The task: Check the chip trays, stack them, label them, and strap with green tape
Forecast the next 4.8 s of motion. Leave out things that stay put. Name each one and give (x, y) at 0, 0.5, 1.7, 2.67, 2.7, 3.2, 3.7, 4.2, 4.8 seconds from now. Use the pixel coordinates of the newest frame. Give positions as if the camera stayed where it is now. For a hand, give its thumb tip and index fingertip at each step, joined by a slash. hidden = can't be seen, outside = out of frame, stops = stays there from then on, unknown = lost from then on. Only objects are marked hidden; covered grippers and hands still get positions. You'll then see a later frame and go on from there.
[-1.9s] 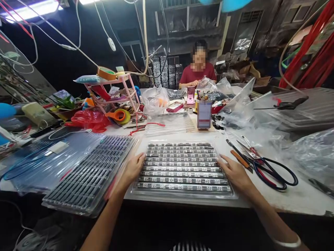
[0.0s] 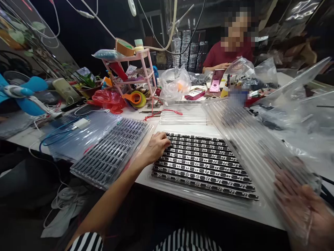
clear ribbed plastic tray: (256, 150) (253, 154) (256, 147) (256, 146) (256, 146) (270, 145) (265, 144) (275, 142) (274, 143)
left hand: (169, 143)/(170, 146) (172, 140)/(173, 141) (204, 138)/(201, 135) (212, 139)/(209, 135) (212, 139)/(209, 135) (227, 140)/(226, 136) (227, 139)/(224, 134) (235, 139)/(235, 138) (234, 137)/(232, 134)
right hand: (299, 184)/(281, 165) (296, 184)/(277, 169) (298, 183)/(286, 172) (302, 184)/(289, 172) (302, 184)/(290, 172) (307, 186)/(297, 176) (306, 186)/(295, 174) (311, 189)/(307, 183) (311, 189)/(307, 181)

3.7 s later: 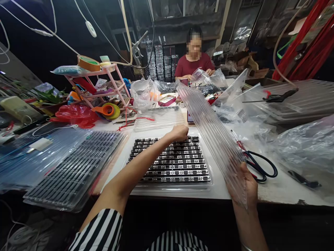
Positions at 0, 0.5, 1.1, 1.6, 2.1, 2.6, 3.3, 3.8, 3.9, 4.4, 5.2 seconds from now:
clear ribbed plastic tray: (214, 136) (219, 133) (218, 134) (218, 134) (217, 135) (215, 135) (218, 136) (219, 137) (221, 137) (218, 138) (214, 140)
left hand: (190, 137)/(189, 133) (195, 136)/(196, 135) (195, 135)/(194, 132) (190, 138)/(188, 136) (186, 135)/(185, 132) (177, 139)/(175, 135) (192, 138)/(196, 139) (159, 130)/(161, 132) (145, 131)/(147, 132) (141, 140)/(139, 140) (141, 139)/(138, 140)
right hand: (240, 163)/(234, 155) (242, 164)/(240, 160) (242, 164)/(240, 159) (242, 165)/(239, 159) (241, 165)/(235, 156) (240, 164)/(234, 155) (243, 164)/(237, 157) (243, 166)/(240, 159) (242, 166)/(239, 158) (243, 166)/(238, 155) (239, 164)/(232, 156)

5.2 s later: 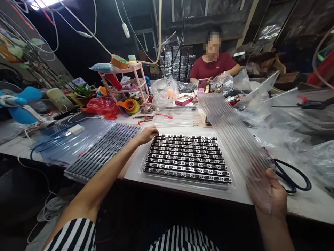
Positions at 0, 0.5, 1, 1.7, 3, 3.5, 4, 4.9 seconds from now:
tray load of black chips: (186, 157) (186, 157) (186, 157) (183, 156) (182, 149) (183, 158) (182, 159) (184, 157)
clear ribbed plastic tray: (236, 142) (208, 137) (188, 151) (183, 154) hidden hidden hidden hidden
clear ribbed plastic tray: hidden hidden hidden hidden (182, 148) (183, 157) stops
left hand: (161, 133)/(158, 134) (157, 129)/(159, 126) (144, 155)/(145, 151) (150, 151)/(151, 145) (147, 128)/(147, 137) (151, 144)/(149, 146) (144, 156)/(146, 151) (146, 156)/(149, 151)
right hand: (264, 169)/(257, 160) (269, 130)/(247, 129) (222, 148)/(223, 144) (222, 156)/(213, 145) (222, 138)/(227, 149) (219, 156)/(221, 158) (223, 166)/(220, 158) (222, 168)/(222, 160)

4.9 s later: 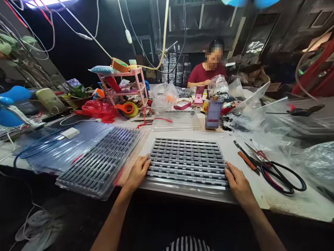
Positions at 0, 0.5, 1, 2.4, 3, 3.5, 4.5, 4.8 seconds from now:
clear ribbed plastic tray: (187, 161) (189, 142) (109, 152) (136, 138) stops
small black chip: hidden hidden hidden hidden hidden hidden (222, 156) (215, 153)
large black-handled scissors: (274, 169) (274, 169) (274, 169) (274, 169) (274, 169) (274, 169) (274, 169) (276, 161)
left hand: (149, 161)/(151, 156) (139, 156)/(134, 146) (71, 181)/(57, 176) (150, 161)/(147, 148) (161, 143)/(155, 134) (168, 179)/(165, 156) (222, 157)/(220, 157) (217, 152)/(216, 152)
right hand: (226, 172)/(225, 164) (232, 165)/(230, 151) (231, 166)/(228, 160) (232, 168)/(227, 160) (232, 167)/(227, 160) (232, 167)/(227, 160) (229, 161)/(225, 161) (264, 163)/(259, 160)

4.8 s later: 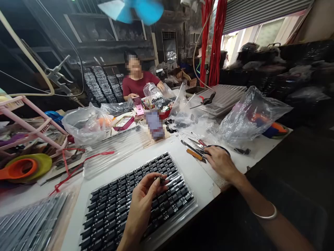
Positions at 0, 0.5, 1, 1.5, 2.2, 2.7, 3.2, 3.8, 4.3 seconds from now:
small black chip: (161, 180) (159, 181) (152, 181) (152, 182) (153, 182) (153, 182) (154, 183) (155, 184) (153, 181)
large black-handled scissors: (210, 149) (215, 142) (212, 147) stops
red-handled pliers: (201, 153) (201, 153) (208, 163) (175, 213) (164, 219) stops
left hand: (160, 179)/(163, 176) (157, 178)/(160, 172) (150, 176)/(158, 172) (150, 176)/(158, 173) (152, 177)/(160, 175) (152, 178)/(160, 176) (153, 178)/(161, 176) (153, 178)/(162, 177) (151, 176)/(159, 174)
right hand: (204, 156)/(201, 154) (219, 146)/(215, 142) (211, 157)/(211, 159) (183, 207)/(176, 221) (171, 208)/(172, 232) (173, 207)/(172, 233) (175, 204)/(177, 226) (175, 204)/(178, 226) (173, 206)/(178, 231)

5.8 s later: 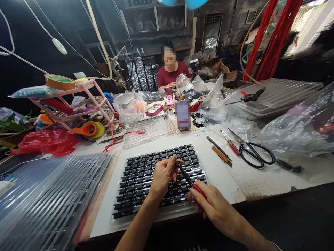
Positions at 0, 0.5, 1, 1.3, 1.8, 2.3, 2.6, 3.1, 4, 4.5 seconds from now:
small black chip: (177, 163) (178, 164) (176, 162) (177, 161) (177, 162) (177, 160) (177, 161) (176, 162) (176, 161) (201, 168)
red-handled pliers: (193, 185) (194, 186) (192, 190) (191, 190) (191, 191) (190, 189) (190, 191) (190, 189) (221, 161) (219, 157)
left hand: (177, 155)/(184, 162) (179, 156)/(184, 159) (177, 157)/(182, 156) (177, 157)/(182, 157) (177, 157)/(183, 158) (176, 157)/(182, 157) (176, 157)/(182, 157) (174, 154)/(183, 161) (179, 162)/(172, 159) (163, 189)/(165, 179)
right hand: (191, 189)/(194, 202) (193, 188)/(198, 201) (192, 190)/(189, 206) (192, 188)/(191, 205) (194, 186)/(194, 204) (192, 185)/(194, 202) (192, 186)/(193, 203) (190, 188)/(187, 205) (222, 169)/(221, 163) (205, 172)/(199, 168)

